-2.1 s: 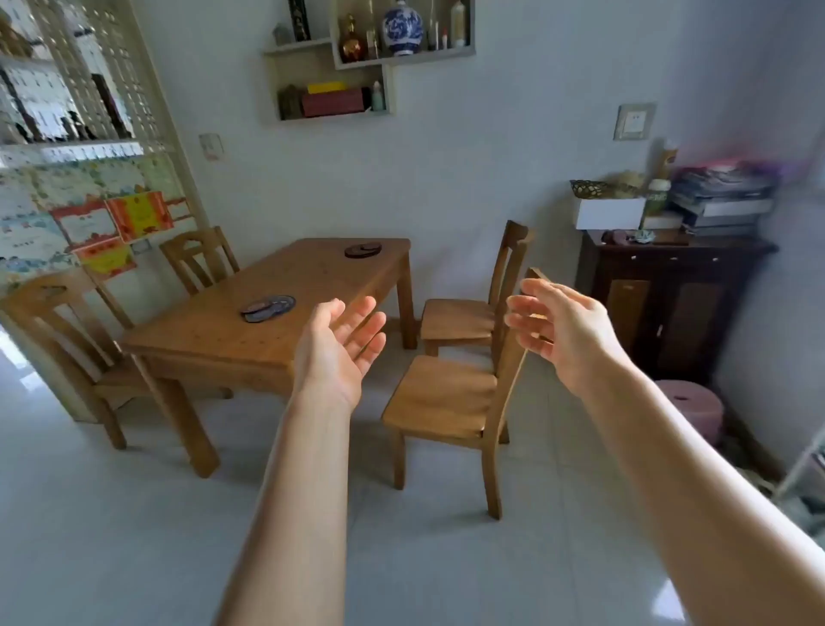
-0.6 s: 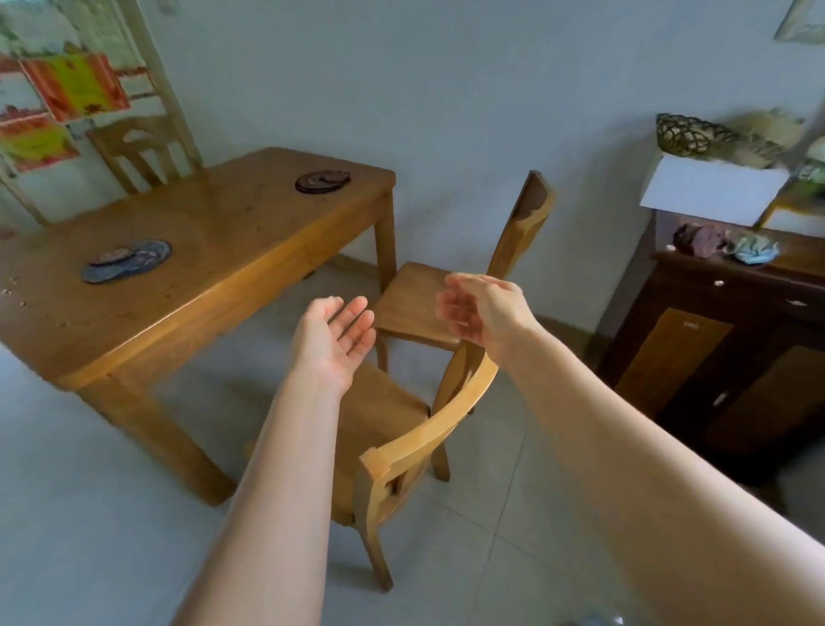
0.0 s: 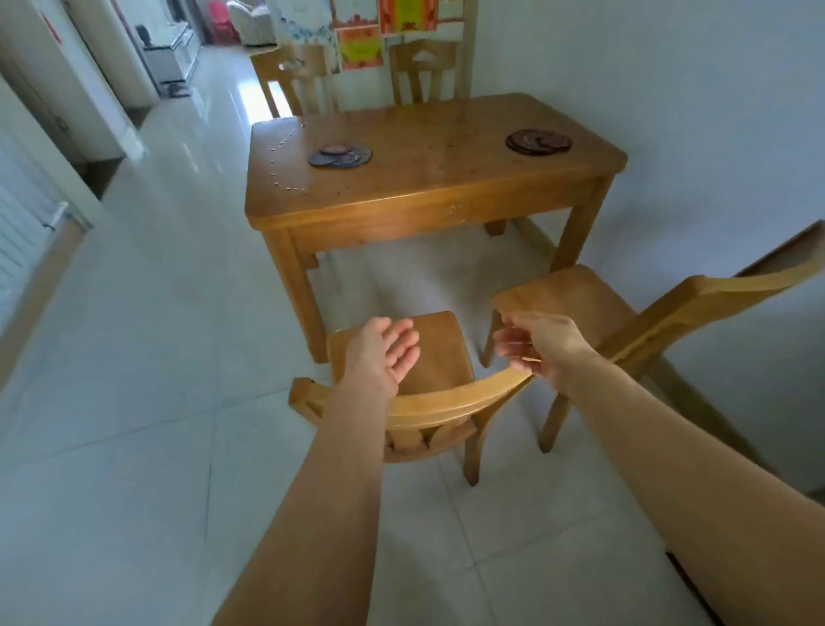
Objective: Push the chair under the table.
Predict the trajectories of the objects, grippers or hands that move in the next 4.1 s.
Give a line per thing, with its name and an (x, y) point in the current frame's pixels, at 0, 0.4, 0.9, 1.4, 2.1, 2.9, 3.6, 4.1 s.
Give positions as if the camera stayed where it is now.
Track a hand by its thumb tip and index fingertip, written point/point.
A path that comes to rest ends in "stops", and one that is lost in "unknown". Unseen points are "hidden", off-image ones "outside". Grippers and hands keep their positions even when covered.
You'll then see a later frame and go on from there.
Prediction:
wooden dining chair: (423, 403) (423, 403) (413, 399) (402, 364) (385, 299) (375, 265) (370, 250) (370, 250)
left hand: (392, 325)/(401, 322) (371, 389)/(379, 389) (369, 370)/(361, 396) (354, 315)/(343, 324) (342, 230)/(335, 242) (329, 196)/(325, 206) (394, 216)/(396, 230) (581, 248)/(581, 259)
right hand: (516, 320)/(505, 324) (520, 364)/(517, 379) (495, 346)/(504, 367) (465, 302)/(476, 308) (431, 220)/(441, 227) (406, 181)/(418, 186) (474, 204)/(466, 219) (657, 232)/(655, 233)

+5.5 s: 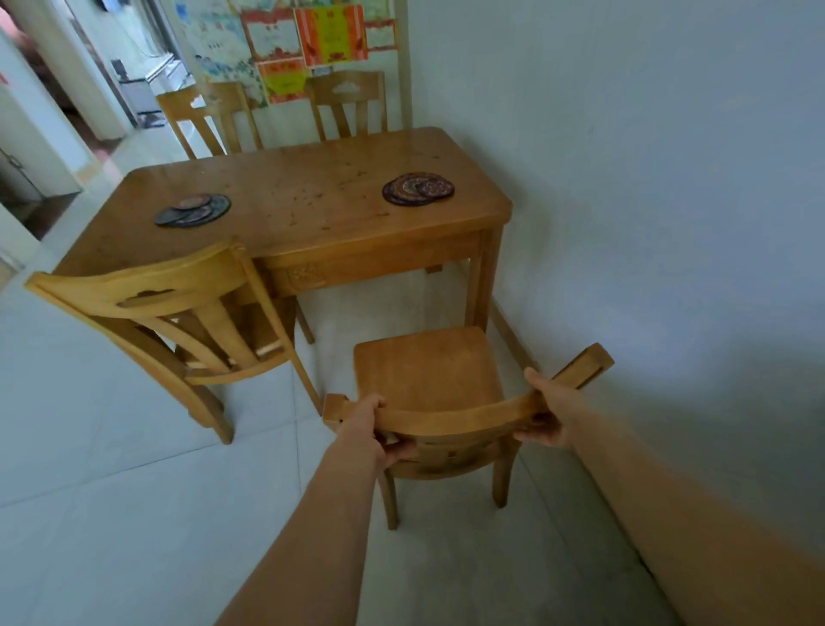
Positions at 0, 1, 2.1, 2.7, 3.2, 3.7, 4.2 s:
wooden dining chair: (445, 416) (401, 317) (389, 265) (375, 277) (375, 277) (375, 277) hidden
left hand: (400, 399)/(387, 417) (359, 290)/(352, 303) (348, 226)/(341, 240) (300, 207)/(311, 223) (82, 188)/(111, 183) outside outside
right hand: (518, 376)/(530, 393) (453, 280)/(467, 288) (422, 214)/(434, 222) (395, 199)/(397, 212) (271, 145)/(260, 141) outside outside

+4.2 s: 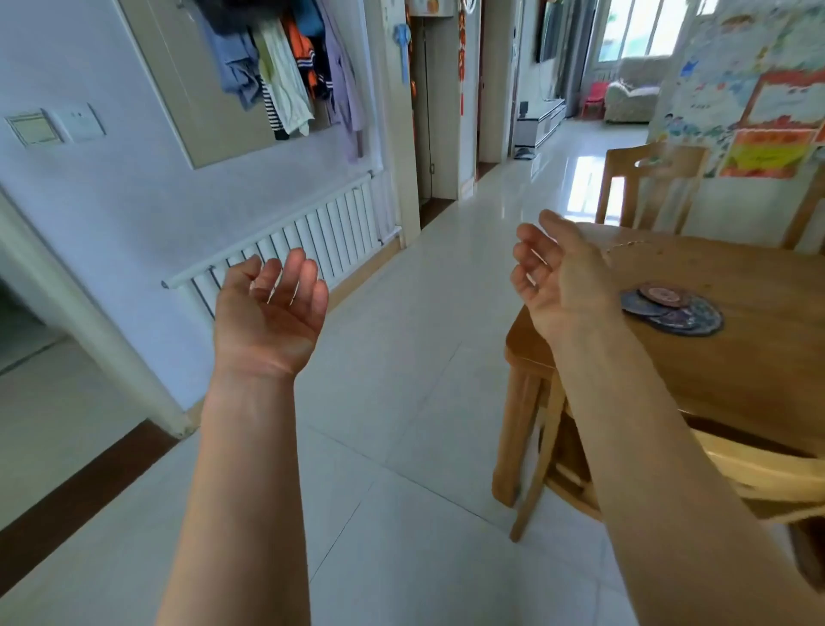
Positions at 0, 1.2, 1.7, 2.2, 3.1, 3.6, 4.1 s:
left hand: (265, 258)/(281, 260) (336, 127)/(341, 127) (399, 116)/(407, 118) (462, 97)/(468, 98) (584, 100)/(589, 102) (649, 101)/(653, 104) (675, 133)/(672, 139)
right hand: (538, 213)/(536, 217) (410, 123)/(411, 121) (452, 117)/(452, 113) (512, 104)/(512, 100) (611, 107)/(613, 107) (665, 104)/(666, 104) (672, 133)/(674, 135)

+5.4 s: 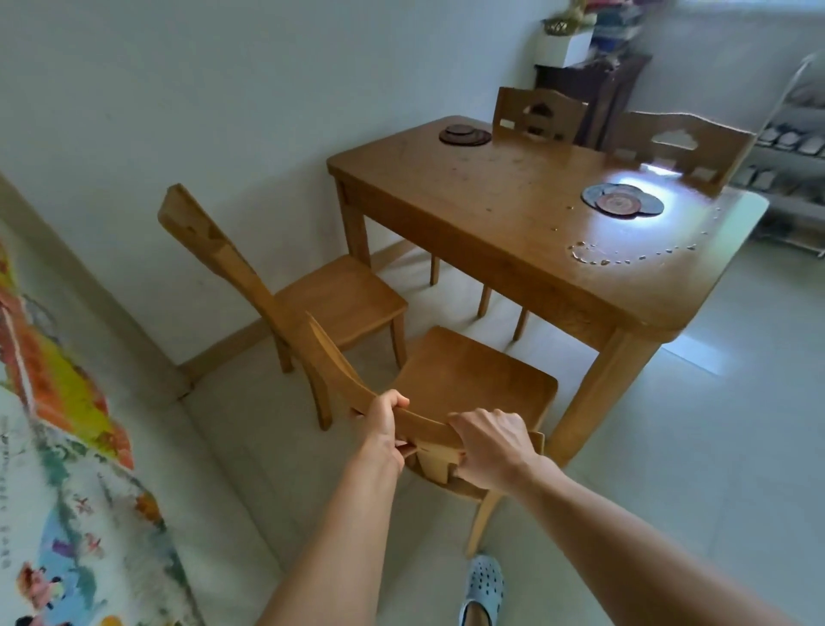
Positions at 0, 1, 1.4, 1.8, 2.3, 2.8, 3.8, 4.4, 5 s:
wooden dining chair: (445, 407) (495, 341) (512, 330) (508, 324) (501, 303) stops
wooden dining chair: (303, 307) (303, 307) (303, 307) (303, 307) (303, 307) (303, 307) (282, 282) (326, 278) (364, 253)
left hand: (410, 400)/(399, 400) (500, 269)/(483, 279) (519, 258)/(502, 270) (525, 249)/(505, 272) (421, 215)/(422, 226) (262, 190)/(267, 195) (217, 241)/(211, 240) (283, 236)/(266, 242) (336, 192)/(328, 209)
right hand: (460, 447)/(447, 431) (523, 298)/(523, 287) (551, 284)/(542, 276) (527, 281)/(534, 274) (453, 222)/(448, 212) (296, 207)/(293, 201) (224, 256)/(211, 240) (300, 246)/(308, 243) (342, 203)/(351, 202)

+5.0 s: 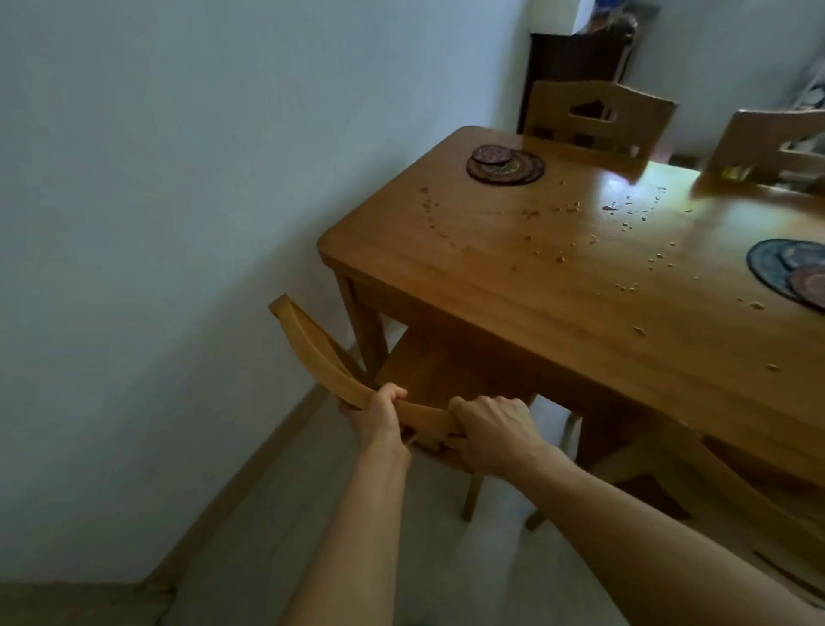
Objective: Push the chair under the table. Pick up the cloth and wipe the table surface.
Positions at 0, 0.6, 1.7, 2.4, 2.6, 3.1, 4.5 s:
wooden dining chair: (419, 400) (436, 380) (466, 379) (466, 379) hidden hidden hidden
left hand: (405, 388)/(376, 389) (429, 332)/(399, 341) (534, 258)/(498, 256) outside unknown
right hand: (438, 430)/(452, 421) (464, 364)/(465, 353) (692, 306)/(682, 292) unknown

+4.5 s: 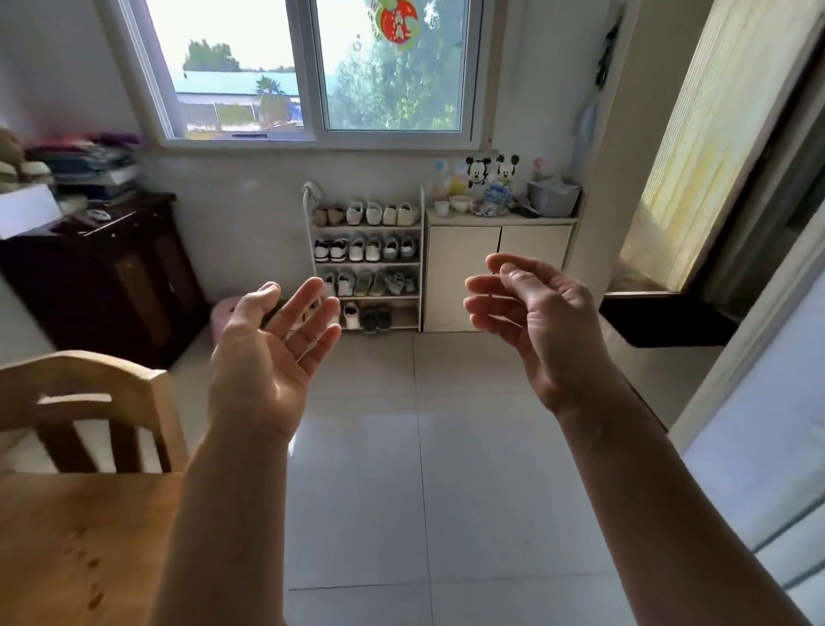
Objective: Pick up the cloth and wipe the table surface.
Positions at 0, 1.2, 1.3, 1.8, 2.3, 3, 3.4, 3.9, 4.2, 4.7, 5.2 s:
blue and green zigzag cloth: hidden (94, 217) (94, 217) (94, 217) (94, 217) (94, 217) (92, 214) (62, 195) (40, 200) outside outside
left hand: (278, 289)/(280, 289) (146, 165)/(150, 164) (138, 165)/(143, 164) (83, 154)/(86, 153) (70, 168)/(73, 166) (78, 194)/(81, 194) (73, 203)/(74, 211) (48, 192)/(46, 199) (20, 189)/(23, 194) outside outside
right hand: (507, 274)/(487, 265) (249, 153)/(241, 151) (239, 155)/(232, 153) (163, 141)/(156, 140) (125, 152)/(118, 152) (95, 193)/(92, 194) (101, 220)/(93, 213) (57, 180)/(57, 184) (26, 174)/(24, 190) outside outside

